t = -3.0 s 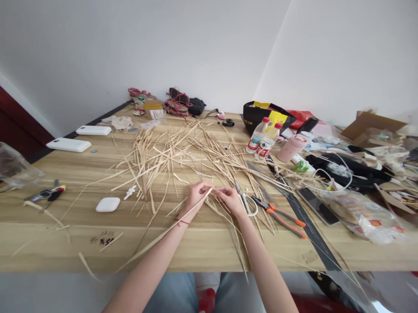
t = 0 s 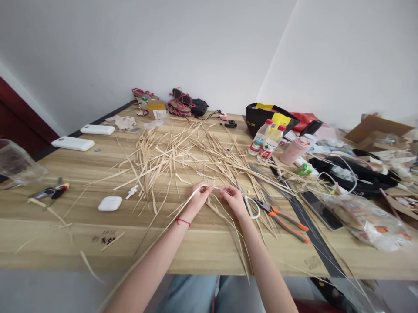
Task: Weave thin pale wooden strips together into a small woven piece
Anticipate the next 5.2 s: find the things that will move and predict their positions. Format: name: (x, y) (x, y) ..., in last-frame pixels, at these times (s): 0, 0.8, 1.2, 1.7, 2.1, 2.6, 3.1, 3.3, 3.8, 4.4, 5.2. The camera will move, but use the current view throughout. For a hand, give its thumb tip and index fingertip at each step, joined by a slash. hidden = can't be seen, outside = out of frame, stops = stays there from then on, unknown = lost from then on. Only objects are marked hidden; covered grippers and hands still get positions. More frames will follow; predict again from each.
white-handled scissors: (250, 203) (250, 203) (250, 203) (250, 203) (250, 203) (250, 203) (250, 203) (250, 203) (250, 203) (243, 196) (230, 210)
small woven piece with two thin stems: (216, 188) (218, 187) (218, 187) (219, 187) (217, 189) (217, 191) (217, 186) (216, 189) (217, 186) (210, 182) (207, 182)
long pale wooden strip: (155, 237) (159, 233) (159, 233) (160, 232) (159, 233) (158, 235) (150, 234) (149, 233) (120, 224) (125, 224) (122, 216)
left hand: (214, 188)/(213, 192) (214, 187)/(212, 184) (214, 188)/(213, 186) (215, 188)/(215, 185) (216, 189)/(219, 188) (217, 191)/(218, 191) (212, 185)/(214, 189) (216, 188)/(216, 192) (214, 186)/(213, 188) (212, 184)/(211, 189) (208, 181)/(211, 186)
right hand: (221, 191)/(220, 191) (224, 188)/(222, 190) (226, 187)/(223, 191) (225, 188)/(224, 189) (221, 191)/(220, 190) (220, 192)/(219, 190) (223, 189)/(222, 189) (220, 192)/(219, 191) (224, 188)/(223, 190) (242, 202)/(244, 197) (231, 211)/(231, 203)

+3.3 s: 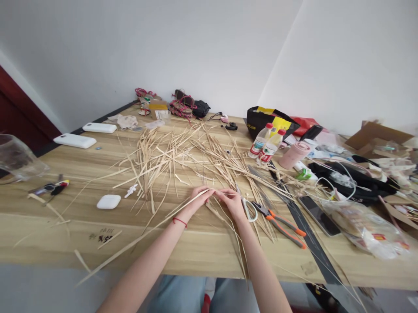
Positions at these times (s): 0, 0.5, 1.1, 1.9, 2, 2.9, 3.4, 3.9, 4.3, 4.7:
white-handled scissors: (248, 207) (248, 207) (241, 199) (228, 212) (223, 212) (212, 211) (212, 211) (213, 211) (252, 197) (262, 196)
small woven piece with two thin stems: (214, 190) (216, 188) (209, 184) (205, 184) (205, 184) (206, 184) (208, 184) (208, 185) (209, 187) (208, 188)
long pale wooden strip: (146, 233) (118, 223) (123, 223) (120, 215) (120, 214) (111, 213) (112, 214) (112, 215) (105, 184) (102, 176)
pale wooden strip with folded end: (231, 228) (231, 228) (231, 228) (229, 228) (224, 233) (211, 232) (211, 231) (214, 231) (244, 214) (252, 209)
left hand: (214, 190)/(215, 194) (212, 188)/(212, 190) (210, 186)/(210, 190) (207, 182)/(209, 188) (207, 183)/(209, 188) (207, 184)/(206, 187) (208, 184)/(209, 189) (208, 185)/(209, 188) (210, 186)/(213, 189) unknown
right hand: (218, 194)/(218, 193) (223, 190)/(222, 192) (240, 205)/(243, 200) (229, 213)/(229, 205) (223, 212)/(223, 205) (213, 211)/(214, 203) (213, 210)/(212, 201) (212, 209)/(215, 202) (248, 195)/(253, 191) (262, 195)/(259, 188)

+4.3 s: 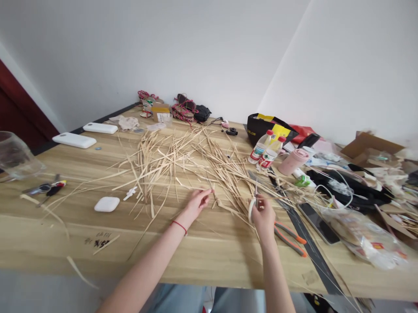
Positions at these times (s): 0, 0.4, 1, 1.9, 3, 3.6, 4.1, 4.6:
white-handled scissors: (254, 203) (264, 201) stops
small woven piece with two thin stems: (211, 191) (210, 192) (209, 194) (218, 202) (218, 200) (220, 201) (218, 195) (215, 189)
long pale wooden strip: (108, 185) (104, 177) stops
long pale wooden strip: hidden hidden hidden (256, 159) (317, 170) (274, 174) (283, 186) (304, 178)
pale wooden strip with folded end: (245, 219) (253, 214) hidden hidden hidden hidden hidden hidden
right hand: (249, 201)/(254, 196) (263, 200)/(261, 194) (219, 212)/(213, 214) (221, 201)/(221, 201) (234, 194)/(235, 198) (228, 194)/(228, 199) (231, 193)/(228, 196) (230, 192)/(230, 193)

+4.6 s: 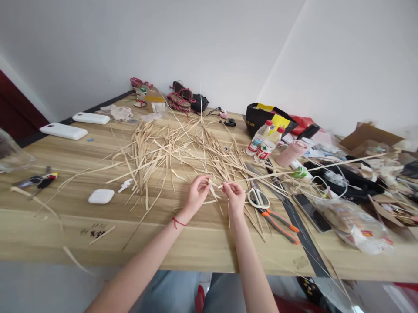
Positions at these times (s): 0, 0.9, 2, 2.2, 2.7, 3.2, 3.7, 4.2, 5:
long pale wooden strip: (300, 170) (309, 204) (300, 214) (300, 216) (295, 226) (296, 218) (299, 230) (297, 218) (300, 225)
left hand: (212, 186)/(211, 178) (213, 188)/(213, 181) (216, 190)/(216, 183) stops

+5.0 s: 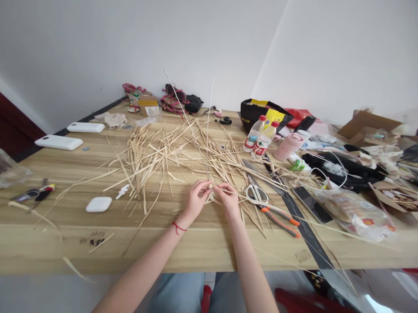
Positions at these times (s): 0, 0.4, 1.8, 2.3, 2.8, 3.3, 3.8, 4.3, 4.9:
long pale wooden strip: (297, 218) (299, 216) (283, 209) (298, 221) (301, 223) (292, 232) (293, 221) (292, 218) (284, 233)
right hand: (216, 188)/(220, 189) (216, 187)/(218, 190) (211, 189)/(212, 190) (211, 190)/(213, 191) (212, 190)/(213, 192) (211, 190)/(212, 190) (214, 188)/(216, 190) (214, 189)/(214, 190) (213, 191)/(211, 188)

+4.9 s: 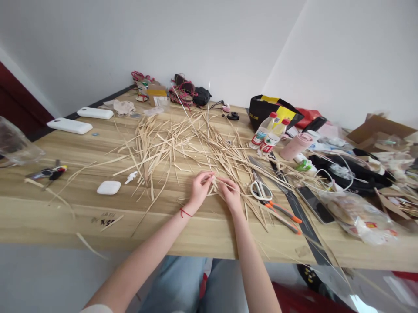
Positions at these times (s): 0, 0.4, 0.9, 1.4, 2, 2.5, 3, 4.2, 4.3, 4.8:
long pale wooden strip: (287, 226) (288, 220) (234, 249) (208, 249) (143, 143) (157, 147) (145, 145) hidden hidden (196, 124)

